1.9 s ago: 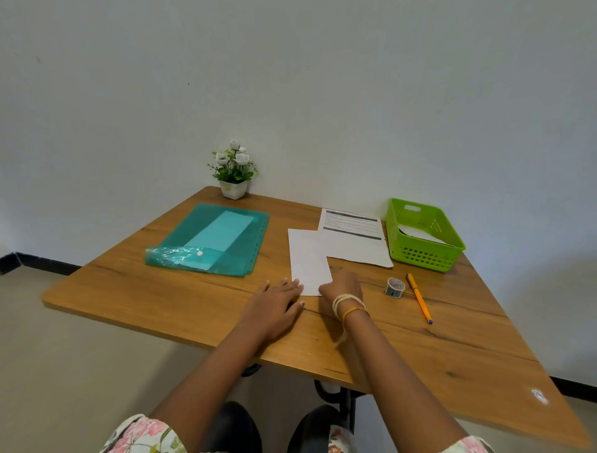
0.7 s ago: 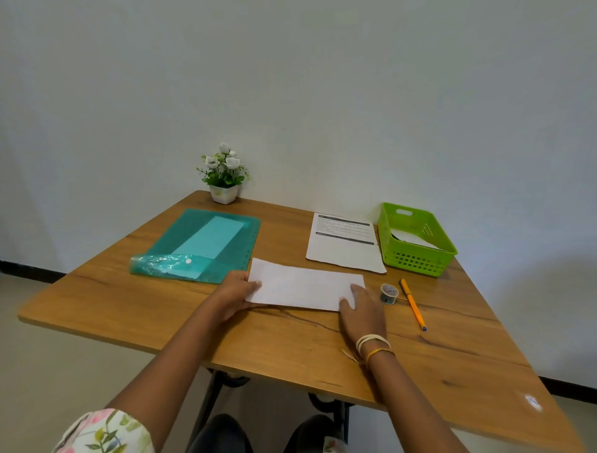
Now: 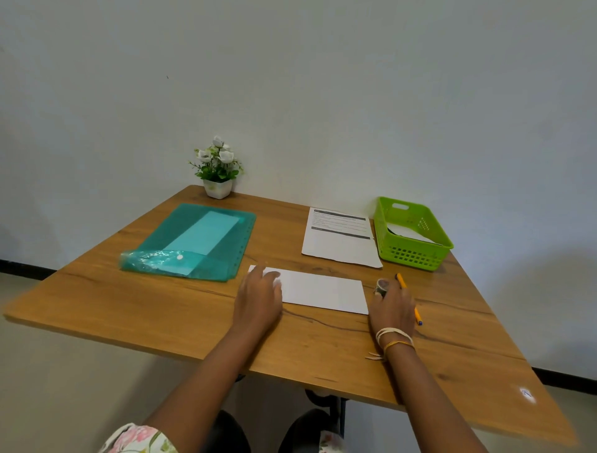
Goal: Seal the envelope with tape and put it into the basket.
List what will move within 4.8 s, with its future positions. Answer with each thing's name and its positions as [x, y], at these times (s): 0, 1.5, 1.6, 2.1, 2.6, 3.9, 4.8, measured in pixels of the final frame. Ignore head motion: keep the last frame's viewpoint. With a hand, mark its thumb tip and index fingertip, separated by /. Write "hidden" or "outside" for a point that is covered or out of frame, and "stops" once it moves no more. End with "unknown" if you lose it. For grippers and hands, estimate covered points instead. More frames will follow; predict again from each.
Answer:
white envelope: [310, 290] [304, 279] stops
small tape roll: [382, 286] [298, 290] [298, 290] [299, 292] [294, 279] [285, 257] [285, 257]
left hand: [276, 282]/[277, 272] [297, 289]/[300, 290] [296, 288]/[300, 288] [295, 294]/[301, 293] [295, 285]/[296, 278] [333, 276]/[331, 278] [341, 280]/[342, 273]
right hand: [381, 294]/[383, 283] [305, 293]/[306, 283] [305, 293]/[305, 283] [312, 291]/[311, 287] [344, 278]/[344, 275] [353, 282]/[353, 266] [348, 285]/[347, 287]

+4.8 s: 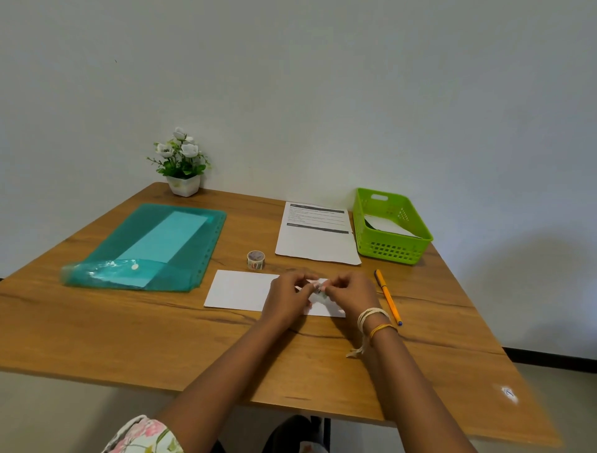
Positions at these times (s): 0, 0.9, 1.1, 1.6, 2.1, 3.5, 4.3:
white envelope: [265, 291] [265, 291] [265, 291] [265, 291] [265, 291] [319, 290] [371, 211]
stamp-like teal piece of tape: [318, 286] [327, 278] [326, 279] [327, 278] hidden [286, 231] [353, 171]
left hand: [316, 282]/[317, 275] [325, 286]/[326, 272] [323, 286]/[327, 274] [323, 287]/[326, 279] [323, 286]/[326, 271] [301, 247]/[295, 250] [366, 252]/[365, 240]
right hand: [323, 287]/[323, 289] [331, 281]/[334, 286] [328, 281]/[333, 286] [330, 283]/[326, 279] [332, 284]/[330, 275] [333, 281]/[332, 285] [384, 251]/[378, 243]

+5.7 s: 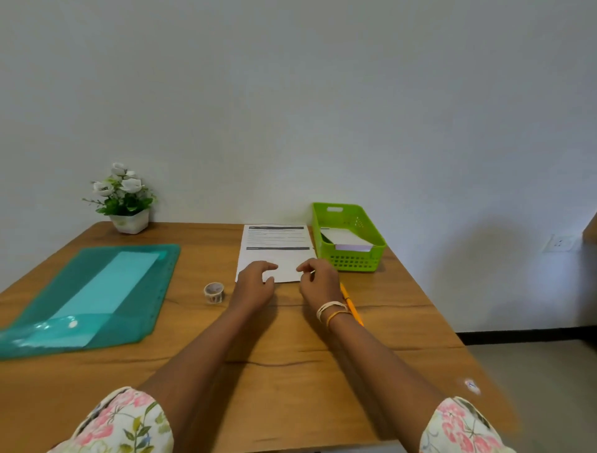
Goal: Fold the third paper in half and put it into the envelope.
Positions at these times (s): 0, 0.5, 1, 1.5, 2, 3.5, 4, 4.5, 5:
printed paper sheet: [276, 251] [269, 251] [268, 258] [227, 305] [245, 366] [254, 355] [253, 348] [254, 357] [266, 347]
left hand: [272, 276]/[276, 264] [225, 300]/[227, 280] [221, 295]/[221, 286] [193, 296]/[208, 293] [186, 320]/[172, 288] [214, 334]/[221, 325] [210, 321]/[211, 318] [212, 311]/[226, 301] [244, 338]/[246, 315]
right hand: [310, 276]/[298, 272] [260, 284]/[265, 267] [273, 280]/[270, 282] [311, 319]/[305, 319] [328, 323]/[311, 332] [237, 336]/[236, 322] [229, 352]/[229, 330] [230, 314]/[224, 333] [259, 330]/[273, 316]

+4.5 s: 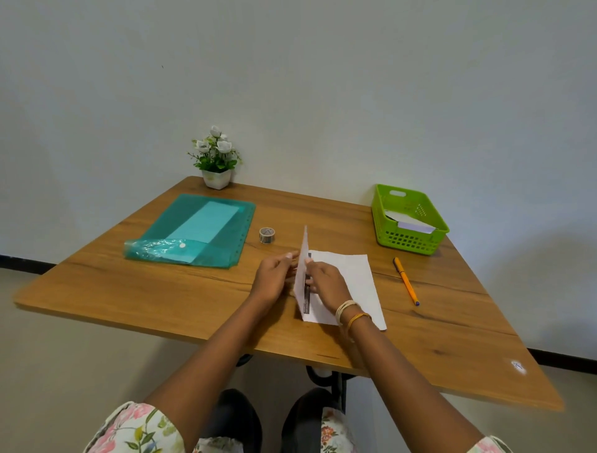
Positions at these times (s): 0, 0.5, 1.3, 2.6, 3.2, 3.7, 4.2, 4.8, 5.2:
printed paper sheet: [336, 282] [340, 282] [336, 283] [329, 288] [324, 280] [321, 279] [333, 274] [348, 269] [348, 269]
left hand: [290, 254]/[299, 249] [310, 282]/[313, 265] [308, 284]/[295, 264] [317, 288]/[320, 272] [310, 280]/[309, 262] [289, 275]/[285, 255] [295, 276]/[287, 253] [240, 270]/[231, 249] [230, 270]/[226, 256]
right hand: [305, 258]/[296, 274] [323, 280]/[334, 272] [329, 288]/[330, 274] [339, 283]/[336, 274] [317, 280]/[317, 264] [351, 285]/[354, 268] [327, 282]/[334, 267] [283, 282]/[289, 270] [238, 260]/[243, 243]

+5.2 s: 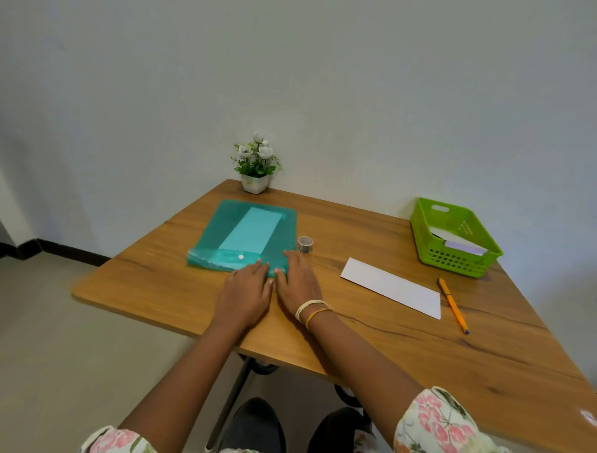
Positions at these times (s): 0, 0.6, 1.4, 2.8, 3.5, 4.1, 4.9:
teal plastic folder: [248, 236] [263, 242] [265, 244] [266, 243] [270, 241] [243, 234] [243, 234]
white envelope: [249, 236] [266, 240] [266, 240] [307, 236] [318, 225] [281, 250] [286, 258]
left hand: [271, 278]/[266, 263] [246, 262]/[250, 255] [228, 276]/[238, 264] [254, 261]/[248, 275] [278, 280]/[277, 260] [264, 269]/[234, 252] [300, 252]/[310, 260]
right hand: [278, 268]/[284, 252] [312, 276]/[300, 266] [286, 270]/[288, 267] [345, 213]/[343, 212] [344, 233]/[341, 229] [313, 282]/[311, 276] [309, 293]/[316, 278]

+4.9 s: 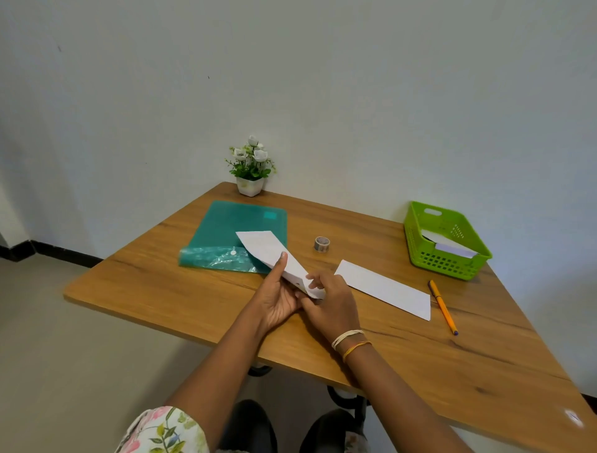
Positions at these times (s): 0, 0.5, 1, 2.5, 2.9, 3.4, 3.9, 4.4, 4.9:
printed paper sheet: [384, 289] [384, 289] [384, 289] [384, 289] [384, 289] [381, 284] [383, 297] [378, 315] [361, 308]
white envelope: [277, 259] [269, 255] [287, 257] [297, 254] [298, 253] [299, 253] [301, 254] [298, 254] [306, 256]
left hand: [291, 254]/[302, 262] [279, 248]/[302, 262] [297, 269]/[277, 264] [324, 286]/[320, 287] [326, 287]/[321, 278] [313, 282]/[315, 279] [310, 279]/[313, 280] [316, 283]/[314, 280] [325, 285]/[321, 278]
right hand: [300, 295]/[307, 280] [311, 298]/[307, 282] [328, 298]/[327, 287] [342, 294]/[332, 293] [339, 295]/[329, 281] [368, 282]/[383, 263] [368, 281]/[388, 276] [360, 307]/[369, 305] [344, 309]/[347, 309]

